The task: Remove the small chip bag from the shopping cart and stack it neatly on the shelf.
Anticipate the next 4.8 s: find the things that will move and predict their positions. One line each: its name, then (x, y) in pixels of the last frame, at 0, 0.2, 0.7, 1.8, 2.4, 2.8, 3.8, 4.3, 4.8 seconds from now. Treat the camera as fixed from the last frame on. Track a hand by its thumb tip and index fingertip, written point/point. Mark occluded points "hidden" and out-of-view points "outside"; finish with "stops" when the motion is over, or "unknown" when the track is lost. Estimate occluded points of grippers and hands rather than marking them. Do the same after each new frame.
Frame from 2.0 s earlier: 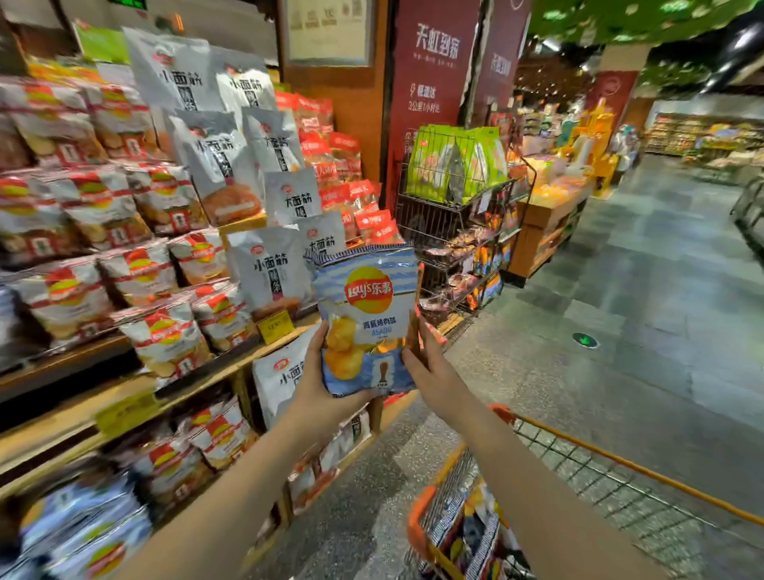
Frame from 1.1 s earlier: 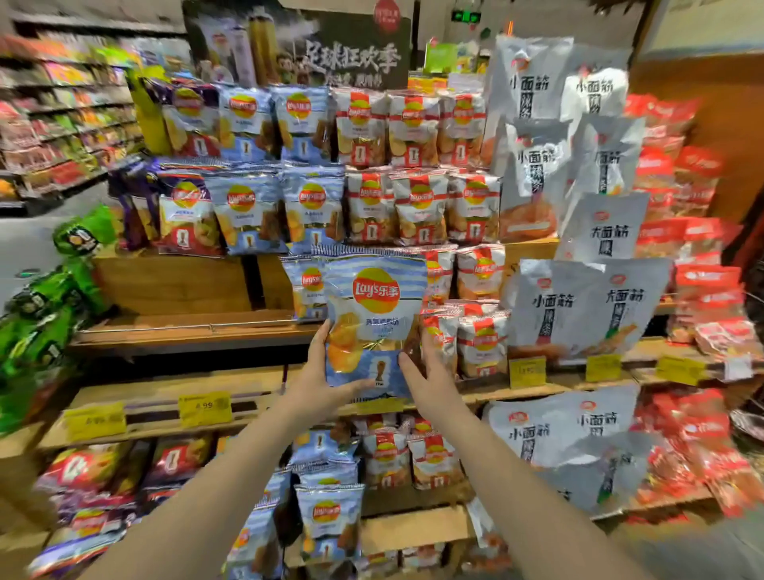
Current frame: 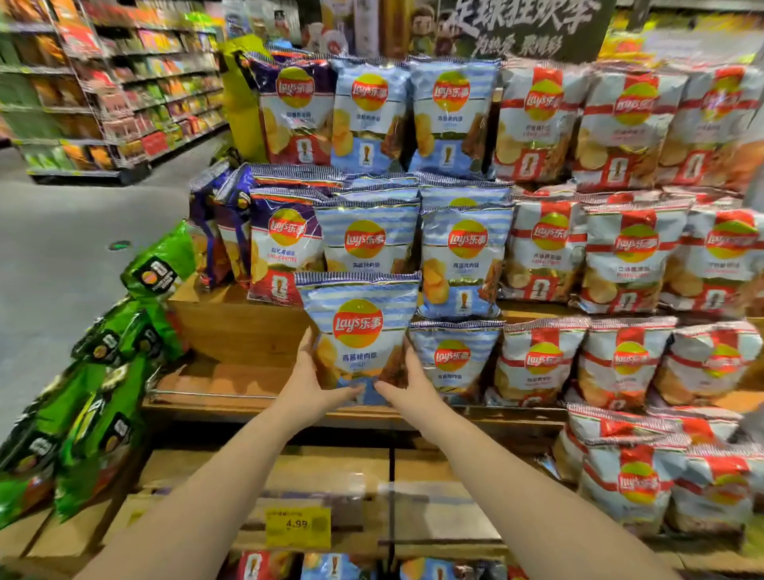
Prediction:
light blue striped Lay's chip bag: (358, 335) (362, 338) (370, 356) (360, 329) (350, 354) (350, 354) hidden hidden hidden
left hand: (364, 388)/(314, 329) (357, 374)/(320, 328) (370, 380)/(352, 348) (371, 350)/(373, 323) (461, 481)/(470, 440) outside unknown
right hand: (372, 376)/(399, 337) (369, 369)/(395, 340) (378, 374)/(401, 359) (375, 350)/(397, 332) (474, 466)/(501, 424) outside unknown

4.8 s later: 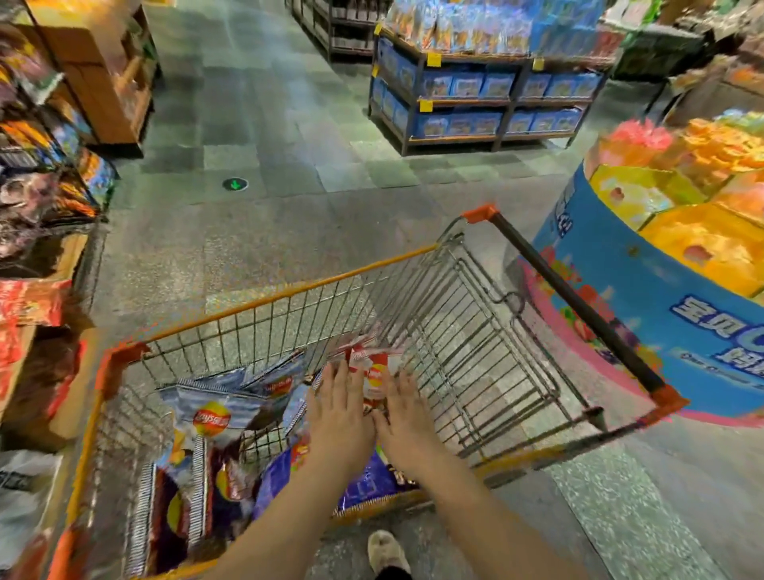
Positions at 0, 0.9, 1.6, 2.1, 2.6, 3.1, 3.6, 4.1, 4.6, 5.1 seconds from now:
red and white Lay's chip bag: (374, 374) (375, 373) (375, 369) (383, 346) (378, 319) (293, 289) (104, 350) hidden hidden hidden
left hand: (372, 399)/(355, 356) (363, 398)/(365, 358) (367, 395)/(364, 356) (378, 379)/(374, 331) (375, 370)/(377, 305) (283, 381)/(263, 278) (184, 487)/outside unknown
right hand: (372, 403)/(388, 363) (377, 400)/(385, 360) (373, 399)/(385, 353) (385, 376)/(393, 328) (378, 363)/(390, 303) (284, 365)/(298, 272) (128, 520)/(124, 318) unknown

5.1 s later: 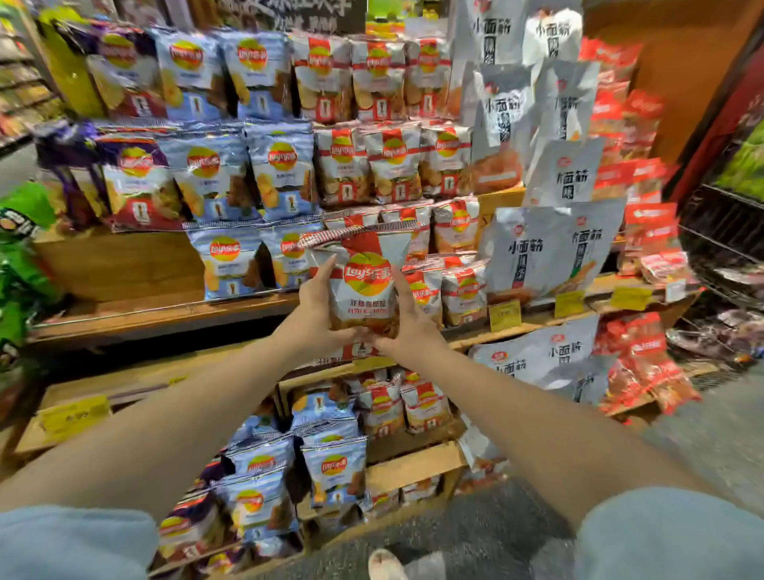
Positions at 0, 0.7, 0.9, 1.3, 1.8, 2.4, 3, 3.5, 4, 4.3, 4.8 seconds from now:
red and white Lay's chip bag: (364, 285) (346, 284) (347, 290) (354, 298) (351, 297) (348, 296) (343, 297) (343, 297) (343, 297) hidden hidden
left hand: (365, 330)/(329, 255) (345, 305)/(325, 263) (342, 310)/(328, 270) (347, 318)/(343, 287) (335, 318)/(337, 292) (345, 300)/(332, 270) (358, 292)/(346, 269) (433, 308)/(430, 273) outside/(684, 550) outside unknown
right hand: (362, 333)/(393, 259) (349, 306)/(359, 262) (350, 310)/(359, 269) (361, 309)/(365, 278) (347, 312)/(362, 282) (350, 305)/(358, 280) (365, 293)/(379, 280) (443, 322)/(468, 312) outside outside unknown

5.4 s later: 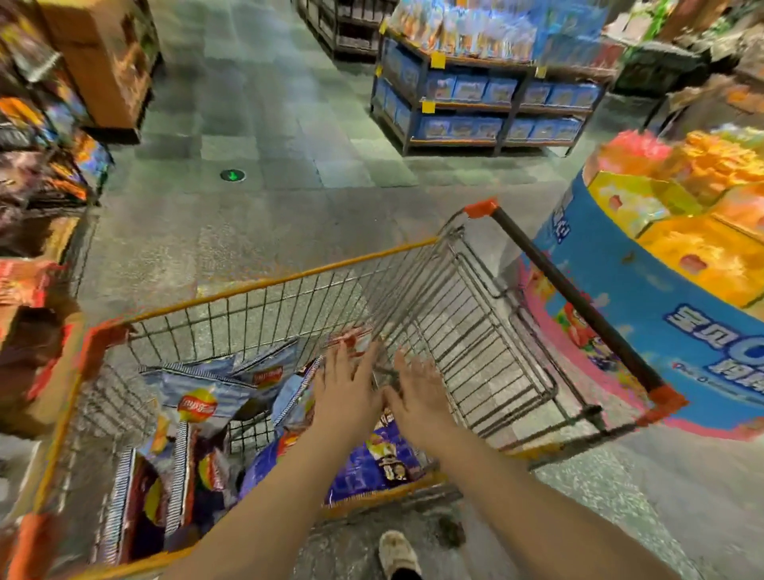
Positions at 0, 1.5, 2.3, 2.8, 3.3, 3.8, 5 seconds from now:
red and white Lay's chip bag: (352, 343) (342, 349) (357, 336) (365, 241) outside hidden hidden
left hand: (381, 379)/(369, 336) (334, 379)/(340, 340) (361, 365)/(366, 329) (364, 298)/(380, 240) (247, 35)/outside unknown
right hand: (385, 383)/(395, 346) (355, 375)/(353, 340) (364, 363)/(367, 324) (378, 280)/(393, 225) (230, 11)/outside unknown

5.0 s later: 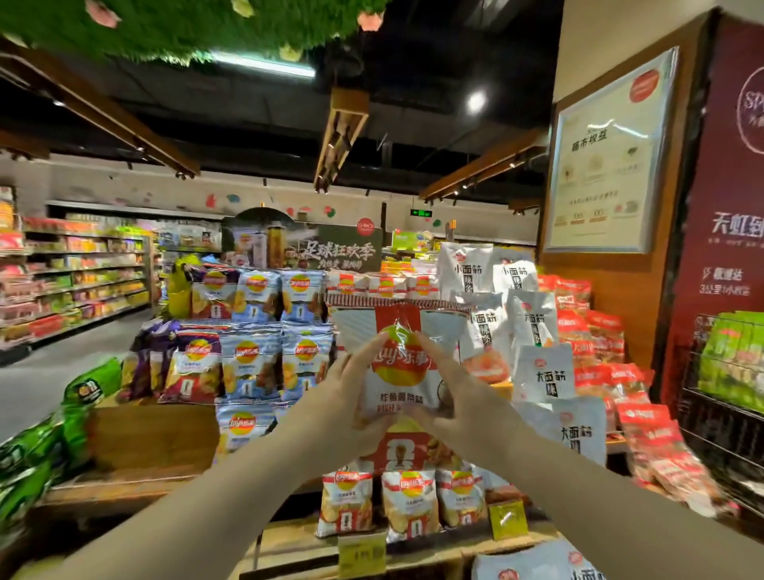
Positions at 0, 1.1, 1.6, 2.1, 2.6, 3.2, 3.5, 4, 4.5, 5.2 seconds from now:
red and white Lay's chip bag: (400, 380) (350, 432) (349, 472) (345, 491) (345, 487) (343, 488) (336, 483) (336, 483) (336, 483) hidden
left hand: (401, 416)/(387, 334) (351, 456)/(347, 414) (351, 501)/(347, 464) (338, 543)/(339, 486) (333, 523)/(351, 482) (339, 512)/(348, 478) (343, 474)/(354, 444) (397, 415)/(403, 417) (572, 518)/(588, 522) unknown
right hand: (400, 401)/(414, 323) (356, 451)/(356, 413) (358, 496)/(356, 459) (359, 510)/(351, 478) (365, 514)/(353, 484) (360, 502)/(350, 480) (356, 466)/(352, 447) (396, 410)/(400, 430) (590, 534)/(564, 530) unknown

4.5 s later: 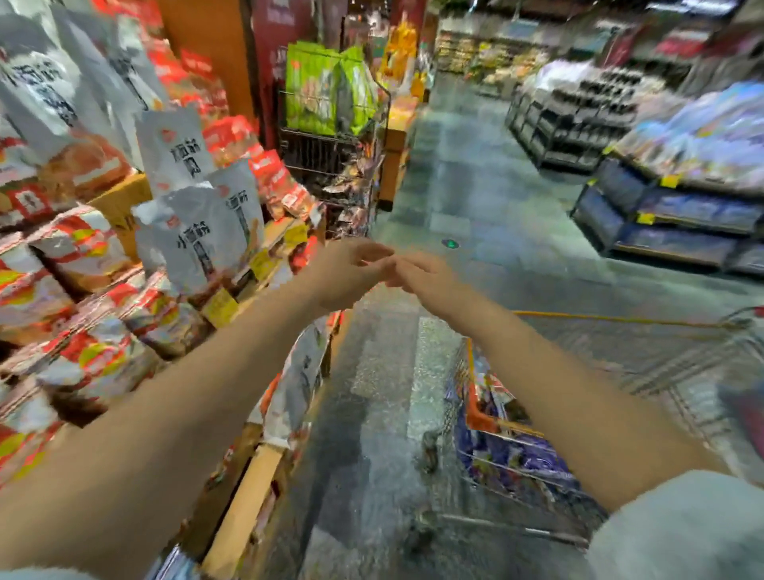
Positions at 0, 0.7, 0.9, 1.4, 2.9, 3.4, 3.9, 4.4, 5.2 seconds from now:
purple garlic butter Lay's chip bag: hidden hidden hidden (486, 454) (486, 454) (509, 434) (543, 421) (566, 350) (545, 287)
left hand: (399, 258)/(396, 254) (624, 375)/(617, 352) (622, 387)/(617, 362) (551, 389)/(562, 350) (507, 418)/(500, 421) (549, 398)/(540, 406) (575, 373)/(557, 354) (604, 367)/(587, 338) (613, 304)/(584, 292)
right hand: (393, 262)/(375, 273) (664, 381)/(649, 367) (666, 404)/(655, 390) (651, 419)/(646, 383) (592, 415)/(585, 381) (587, 416)/(576, 378) (598, 377)/(600, 370) (627, 306)/(624, 291) (633, 301)/(637, 271)

